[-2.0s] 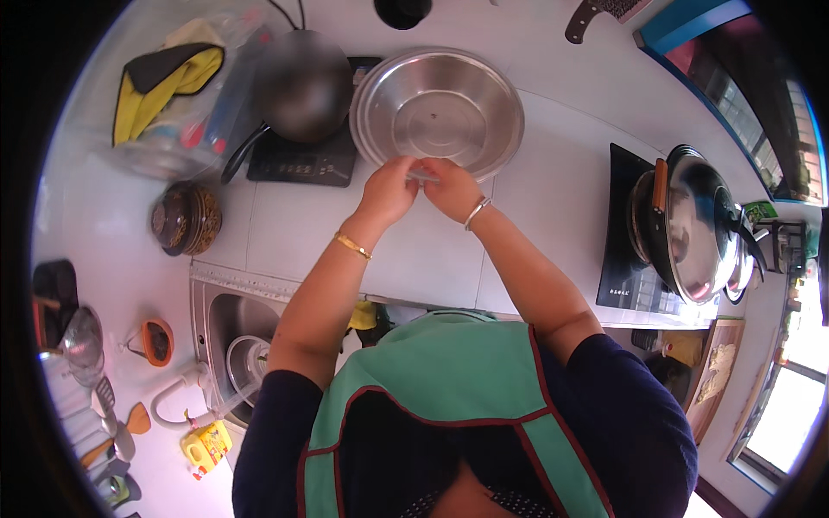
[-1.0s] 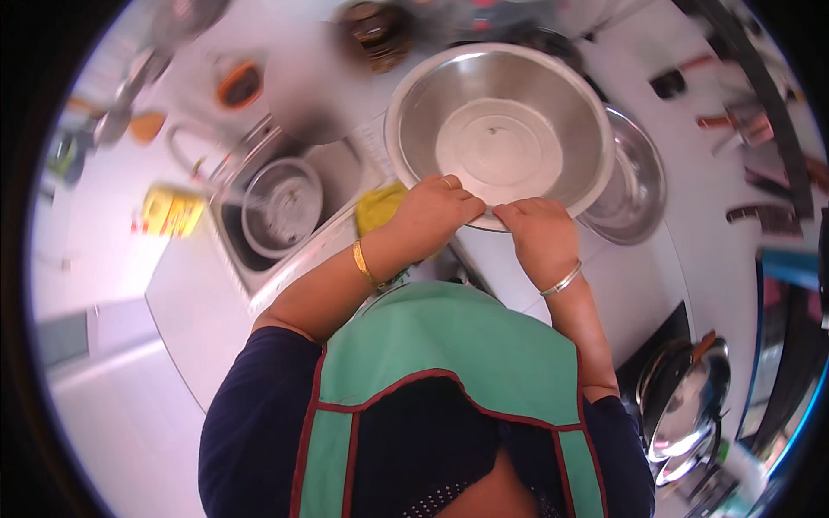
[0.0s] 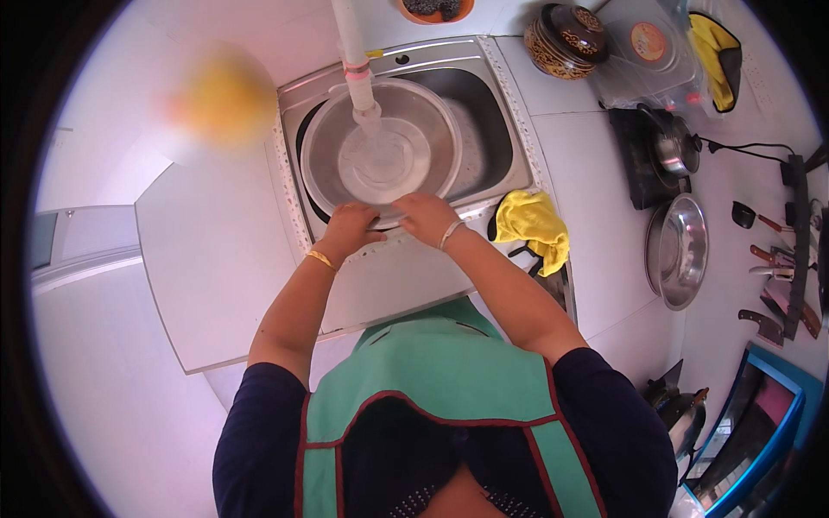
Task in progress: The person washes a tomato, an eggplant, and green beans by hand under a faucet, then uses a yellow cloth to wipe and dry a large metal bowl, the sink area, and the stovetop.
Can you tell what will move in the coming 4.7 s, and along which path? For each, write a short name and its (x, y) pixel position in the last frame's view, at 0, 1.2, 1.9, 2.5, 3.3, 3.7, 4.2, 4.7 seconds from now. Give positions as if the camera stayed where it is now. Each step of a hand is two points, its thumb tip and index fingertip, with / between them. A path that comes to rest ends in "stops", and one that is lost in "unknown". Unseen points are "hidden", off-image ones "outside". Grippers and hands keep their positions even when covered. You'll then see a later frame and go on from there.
yellow and dark gray cloth: (531, 229) (254, 307) (181, 243) (269, 264) (387, 140) (378, 165) (364, 189) (362, 159)
left hand: (380, 235)/(376, 220) (283, 332)/(262, 320) (204, 234)/(187, 231) (288, 275)/(273, 252) (381, 176)/(385, 150) (329, 178)/(319, 154) (329, 179)/(331, 158) (323, 179)/(327, 150)
right hand: (409, 220)/(402, 207) (293, 325)/(281, 315) (259, 231)/(250, 219) (289, 260)/(277, 245) (405, 157)/(404, 148) (406, 172)/(399, 151) (384, 202)/(368, 188) (360, 172)/(351, 149)

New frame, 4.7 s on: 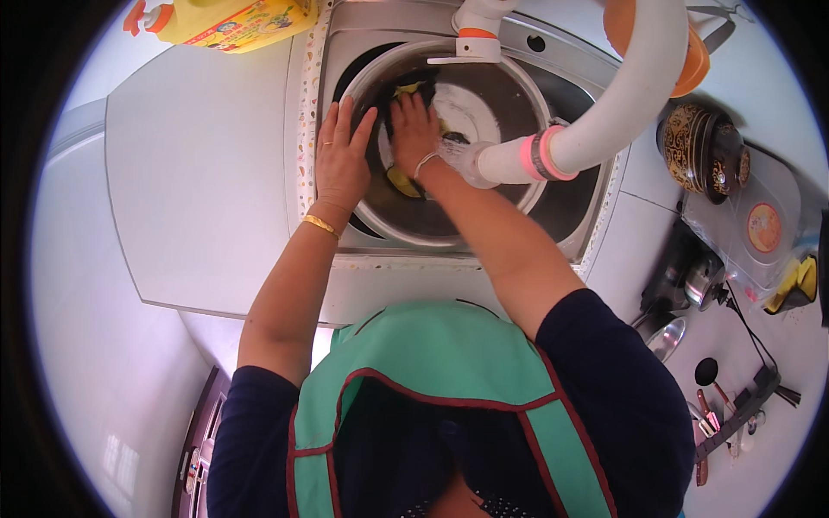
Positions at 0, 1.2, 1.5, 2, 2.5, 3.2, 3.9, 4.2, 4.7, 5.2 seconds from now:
yellow and dark gray cloth: (409, 123) (504, 179) (448, 92) (389, 127) (401, 94) (494, 99) (486, 111) (468, 104) (426, 159) (426, 159)
left hand: (354, 145)/(373, 111) (353, 139)/(369, 106) (356, 137)/(374, 104) (355, 140)/(362, 104) (355, 148)/(354, 108) (357, 145)/(356, 108) (357, 141)/(361, 105) stops
right hand: (399, 136)/(400, 104) (496, 169)/(487, 156) (473, 100)/(467, 87) (392, 120)/(392, 104) (409, 89)/(420, 80) (499, 96)/(504, 93) (499, 135)/(495, 128) (501, 126)/(497, 119) (505, 133)/(515, 105) (506, 147)/(522, 110)

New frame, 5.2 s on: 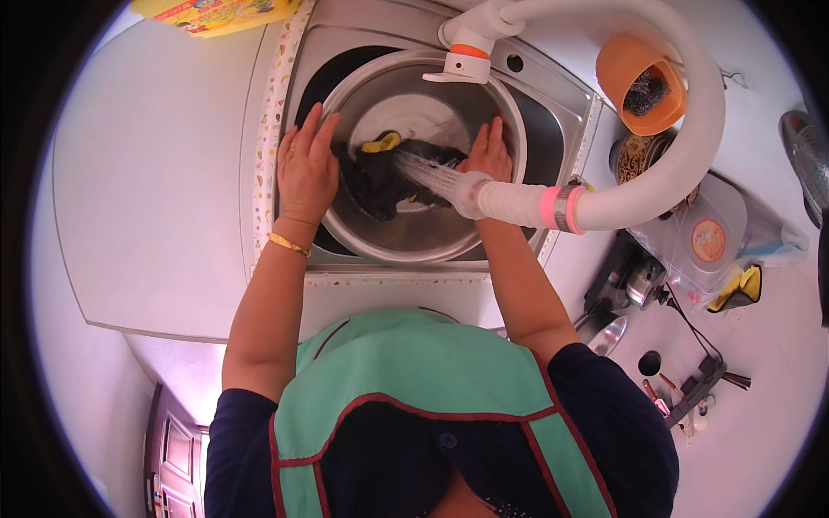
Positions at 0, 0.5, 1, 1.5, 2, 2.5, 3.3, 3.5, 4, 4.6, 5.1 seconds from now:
yellow and dark gray cloth: (391, 172) (391, 172) (391, 172) (391, 172) (391, 172) (389, 135) (424, 201) (419, 212) (462, 287) (488, 186) (390, 183)
left hand: (322, 150)/(334, 115) (323, 151)/(334, 115) (323, 150)/(334, 116) (324, 149)/(336, 118) (323, 150)/(336, 117) (324, 155)/(339, 120) (383, 156)/(386, 156) (350, 176)/(342, 168) (410, 252)/(425, 237) (396, 225)/(404, 196) (363, 176)/(349, 168)
right hand: (467, 161)/(488, 127) (468, 160)/(487, 126) (505, 132)/(519, 108) (498, 115)/(511, 100) (497, 120)/(510, 102) (410, 140)/(421, 111) (430, 156)/(437, 152) (471, 206)/(479, 191) (476, 289)/(478, 272) (514, 178)/(514, 164) (407, 174)/(398, 163)

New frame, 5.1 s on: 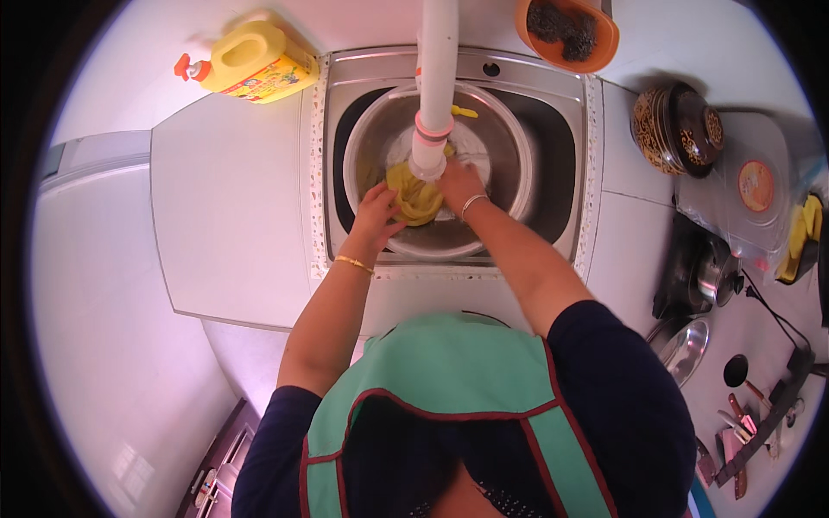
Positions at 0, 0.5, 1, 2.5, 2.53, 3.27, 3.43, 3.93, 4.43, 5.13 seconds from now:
yellow and dark gray cloth: (416, 192) (412, 207) (410, 170) (381, 149) (385, 144) (425, 158) (414, 174) (411, 198) (418, 190) (421, 217)
left hand: (395, 190)/(390, 189) (419, 170)/(433, 168) (394, 173)/(393, 175) (358, 185)/(350, 169) (359, 184)/(352, 168) (359, 191)/(347, 171) (397, 194)/(385, 178) (406, 170)/(417, 169) (403, 166)/(412, 164) (411, 170)/(435, 180)
right hand: (443, 189)/(436, 182) (405, 190)/(412, 173) (453, 154)/(454, 132) (394, 129)/(395, 121) (397, 119)/(399, 113) (474, 176)/(470, 154) (437, 196)/(429, 179) (408, 214)/(410, 195) (437, 179)/(442, 164) (439, 207)/(430, 187)

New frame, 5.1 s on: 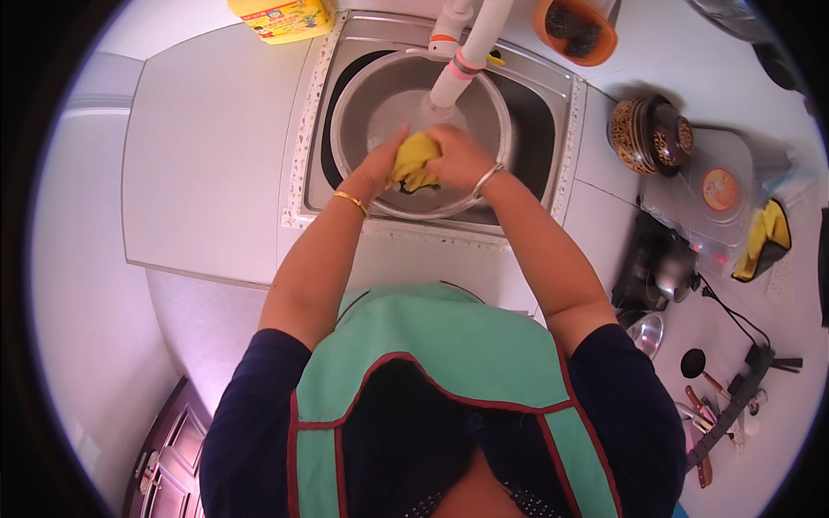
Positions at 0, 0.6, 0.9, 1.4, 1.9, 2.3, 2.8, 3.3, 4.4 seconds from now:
large stainless steel bowl: (421, 133) (421, 133) (421, 133) (421, 133) (421, 133) (421, 133) (420, 136) (436, 145) (519, 194)
yellow and dark gray cloth: (416, 163) (409, 180) (418, 194) (437, 199) (460, 206) (450, 191) (500, 152) (529, 148) (585, 179)
left hand: (405, 127)/(424, 143) (407, 151)/(436, 159) (437, 203)/(450, 177) (441, 170)/(444, 157) (450, 169)/(457, 163) (419, 184)/(428, 167) (429, 221)/(429, 207) (451, 216)/(457, 205) (508, 257)/(505, 247)
right hand: (428, 164)/(421, 144) (431, 226)/(415, 202) (431, 181)/(408, 163) (444, 166)/(447, 161) (437, 212)/(436, 204) (448, 216)/(449, 202) (487, 166)/(498, 159) (500, 161)/(503, 149) (557, 204)/(581, 168)

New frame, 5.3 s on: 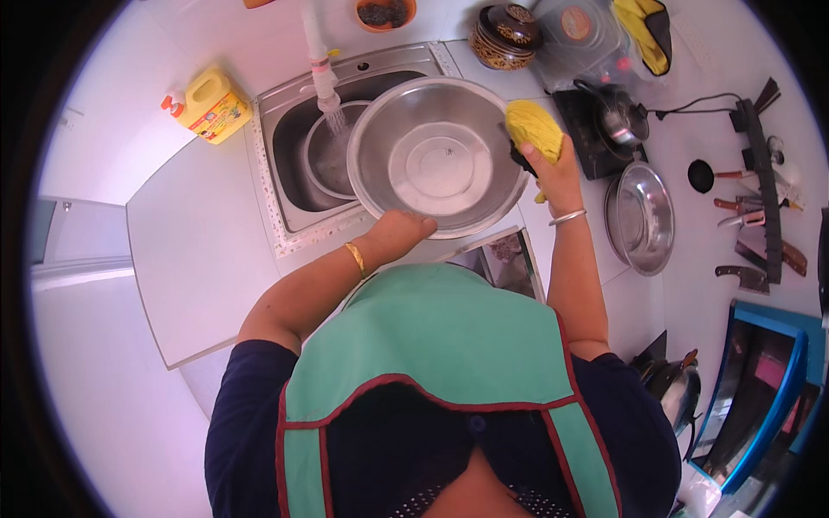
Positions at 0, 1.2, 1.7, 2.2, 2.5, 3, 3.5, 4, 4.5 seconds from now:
large stainless steel bowl: (439, 158) (473, 181) (464, 205) (444, 206) (463, 211) (436, 235) (436, 216) (402, 207) (450, 212)
yellow and dark gray cloth: (534, 135) (429, 194) (434, 253) (366, 200) (363, 234) (376, 189) (467, 128) (477, 163) (475, 132)
left hand: (414, 232)/(421, 229) (397, 205)/(392, 188) (387, 246)/(384, 224) (366, 248)/(361, 224) (377, 240)/(369, 219) (370, 198)/(364, 160) (342, 205)/(328, 167) (290, 230)/(281, 205) (347, 224)/(346, 212)
right hand: (522, 147)/(543, 136) (439, 206)/(429, 196) (441, 258)/(424, 242) (371, 192)/(365, 176) (361, 230)/(354, 227) (372, 159)/(362, 154) (470, 116)/(471, 87) (495, 146)/(507, 125) (488, 128)/(499, 105)

